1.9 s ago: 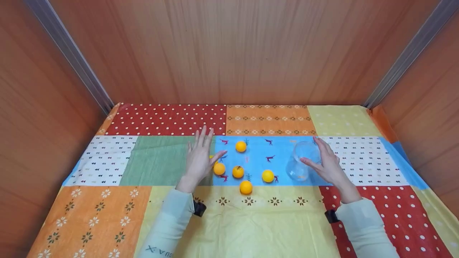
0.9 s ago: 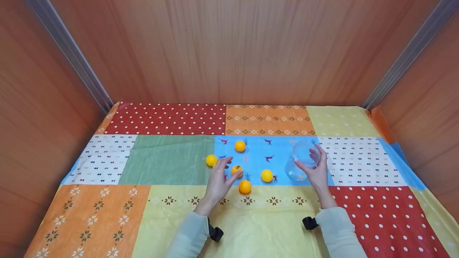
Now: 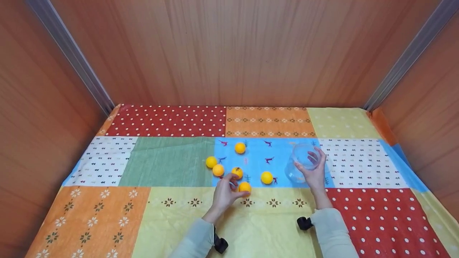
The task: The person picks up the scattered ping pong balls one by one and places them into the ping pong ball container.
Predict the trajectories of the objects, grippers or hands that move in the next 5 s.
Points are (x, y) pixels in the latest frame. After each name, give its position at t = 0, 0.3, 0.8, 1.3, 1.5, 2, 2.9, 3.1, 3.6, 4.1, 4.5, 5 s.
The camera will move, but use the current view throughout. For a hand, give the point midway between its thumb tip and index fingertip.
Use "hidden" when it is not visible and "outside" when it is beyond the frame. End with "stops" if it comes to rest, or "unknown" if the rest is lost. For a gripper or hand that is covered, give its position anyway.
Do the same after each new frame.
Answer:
orange ping pong ball: (245, 188) (245, 189) (245, 190) (246, 188) (248, 184) (255, 174) (281, 154) (286, 151) (299, 148) (295, 171) stops
left hand: (241, 185) (242, 188) (243, 190) (244, 188) (246, 184) (253, 175) (279, 155) (284, 151) (296, 147) (298, 144) (291, 147) (282, 159)

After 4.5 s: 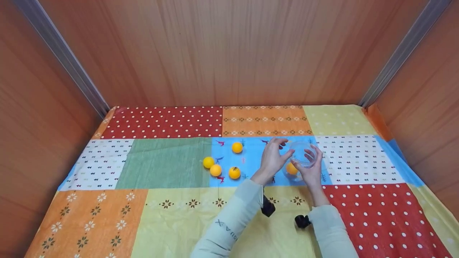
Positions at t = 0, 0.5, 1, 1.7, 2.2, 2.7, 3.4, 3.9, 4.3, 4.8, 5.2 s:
yellow-orange ping pong ball: (265, 177) (265, 177) (265, 177) (264, 176) (264, 175) (266, 171) (278, 163) (290, 154) (297, 153) (300, 168) (300, 168)
left hand: (288, 145) (279, 157) (271, 168) (266, 174) (265, 175) (268, 171) (281, 161) (293, 153) (300, 151) (302, 146) (292, 148)

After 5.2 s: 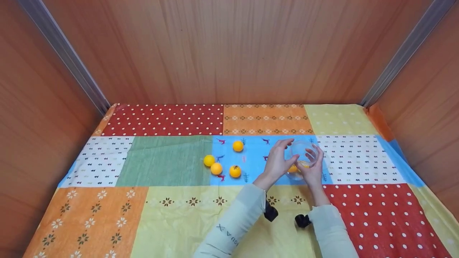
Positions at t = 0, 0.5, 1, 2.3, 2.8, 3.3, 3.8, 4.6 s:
orange ping pong ball with dark logo: (235, 171) (235, 171) (235, 171) (238, 172) (241, 171) (250, 166) (261, 160) (284, 152)
left hand: (294, 147) (277, 156) (259, 162) (238, 172) (242, 170) (251, 166) (263, 160) (285, 152)

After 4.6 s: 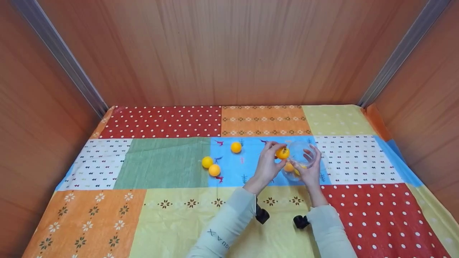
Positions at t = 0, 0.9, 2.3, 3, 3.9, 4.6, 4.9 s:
orange ping pong ball with dark logo: (283, 153) (300, 147) (296, 157) stops
orange ping pong ball: (236, 148) (236, 148) (236, 148) hidden hidden (243, 147) (249, 144)
left hand: (284, 153) (301, 146) (267, 138) (248, 142) (240, 147) (243, 145) (249, 143)

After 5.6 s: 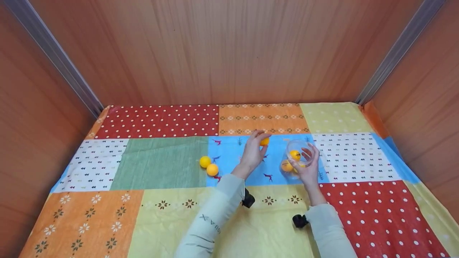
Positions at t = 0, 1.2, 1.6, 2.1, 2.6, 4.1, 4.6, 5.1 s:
orange ping pong ball: (264, 141) (296, 146) (300, 144) (294, 168) stops
left hand: (267, 140) (299, 146) (303, 145) (300, 145) (289, 145) (230, 162) (214, 168) (209, 170)

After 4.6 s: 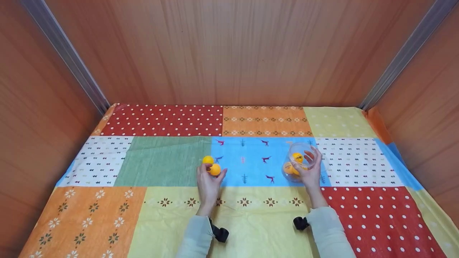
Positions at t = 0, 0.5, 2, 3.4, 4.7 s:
light orange ping pong ball: (214, 170) (214, 169) (215, 172) (246, 156) (292, 148)
left hand: (216, 168) (211, 170) (213, 171) (246, 157) (290, 148)

